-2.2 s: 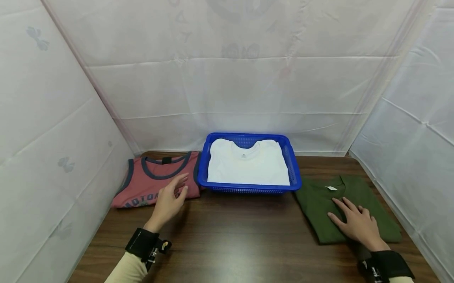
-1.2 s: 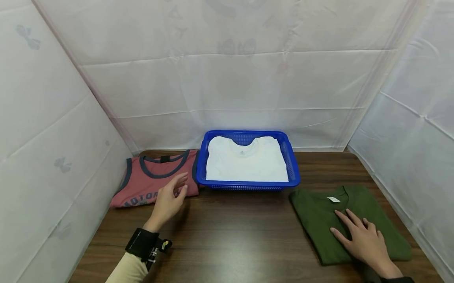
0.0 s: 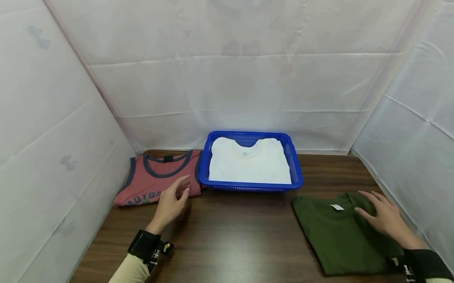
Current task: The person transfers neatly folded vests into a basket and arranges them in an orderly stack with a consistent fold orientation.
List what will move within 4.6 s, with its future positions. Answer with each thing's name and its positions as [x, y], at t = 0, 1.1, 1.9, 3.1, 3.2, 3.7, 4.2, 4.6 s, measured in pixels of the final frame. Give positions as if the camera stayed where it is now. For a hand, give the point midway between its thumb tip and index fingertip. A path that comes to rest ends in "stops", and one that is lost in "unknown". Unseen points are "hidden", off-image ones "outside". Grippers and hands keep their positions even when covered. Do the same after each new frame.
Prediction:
folded olive green shirt: [350, 233] [343, 234] [317, 238] [272, 244] [268, 244] [260, 243] stops
left hand: [183, 183] [183, 184] [182, 188] [204, 202] [206, 203] [211, 204] [219, 214] [221, 212]
right hand: [353, 201] [350, 210] [332, 213] [294, 217] [290, 217] [283, 217] stops

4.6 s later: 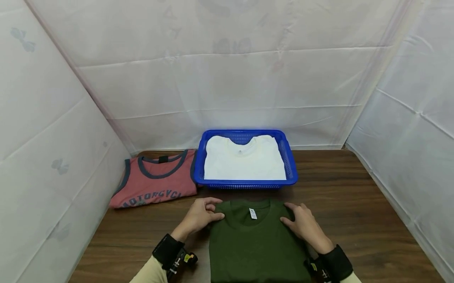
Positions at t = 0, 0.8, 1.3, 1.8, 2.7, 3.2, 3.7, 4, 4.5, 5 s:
folded olive green shirt: [258, 241] [259, 242] [257, 241] [254, 240] [248, 237] [247, 237] [247, 237] [247, 237] [247, 234] [247, 217]
left hand: [217, 210] [222, 219] [219, 217] [218, 211] [211, 211] [208, 208] [208, 209] [207, 210] [200, 211] [196, 201]
right hand: [279, 213] [278, 213] [276, 211] [272, 208] [268, 214] [267, 212] [267, 212] [268, 214] [273, 214] [278, 204]

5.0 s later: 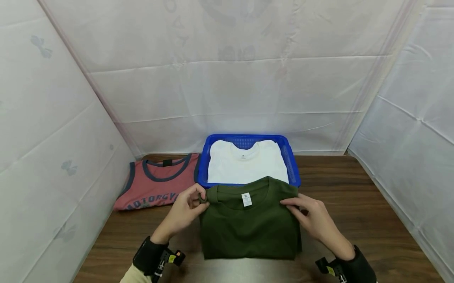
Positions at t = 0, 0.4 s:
folded olive green shirt: [250, 220] [250, 208]
left hand: [200, 203] [199, 192]
right hand: [280, 207] [283, 196]

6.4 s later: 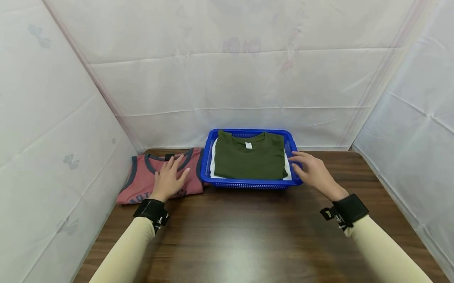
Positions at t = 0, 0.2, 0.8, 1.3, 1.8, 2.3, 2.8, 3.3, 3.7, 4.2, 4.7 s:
folded red vest with blue trim: [162, 178] [162, 177] [162, 177] [163, 179] [162, 193] [161, 209] [162, 220] [162, 220] [162, 221] [163, 221] [180, 223]
left hand: [180, 162] [174, 169] [174, 178] [174, 182] [173, 196] [172, 215] [173, 227] [140, 198] [133, 200] [137, 203] [152, 205]
right hand: [287, 163] [300, 168] [320, 184] [319, 191] [316, 194] [313, 195] [310, 197] [310, 191] [308, 197] [306, 199] [306, 201]

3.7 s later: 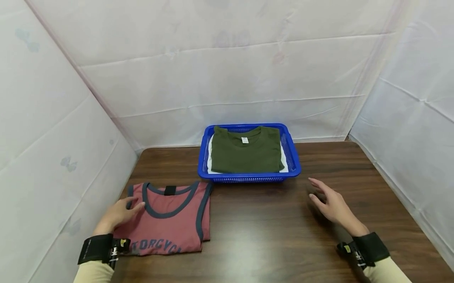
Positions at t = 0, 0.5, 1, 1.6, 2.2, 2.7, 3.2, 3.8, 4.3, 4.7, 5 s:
folded red vest with blue trim: [162, 219] [163, 219] [180, 220] [211, 225] [238, 227] [252, 228] stops
left hand: [132, 199] [136, 203] [151, 204] [176, 209] [199, 210] [213, 212] [213, 212] [209, 205] [205, 195] [208, 201] [209, 203]
right hand: [305, 188] [303, 191] [303, 192] [302, 195] [301, 196] [296, 194] [283, 194] [277, 194] [277, 195] [278, 194] [274, 196]

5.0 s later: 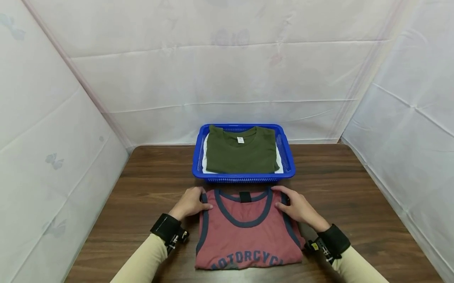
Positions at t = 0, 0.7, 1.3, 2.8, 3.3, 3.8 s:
folded red vest with blue trim: [248, 229] [248, 229] [248, 229] [249, 226] [249, 218] [249, 207]
left hand: [203, 204] [203, 204] [200, 201] [205, 213] [202, 207] [200, 198]
right hand: [269, 197] [271, 205] [274, 205] [278, 205] [284, 199] [285, 190]

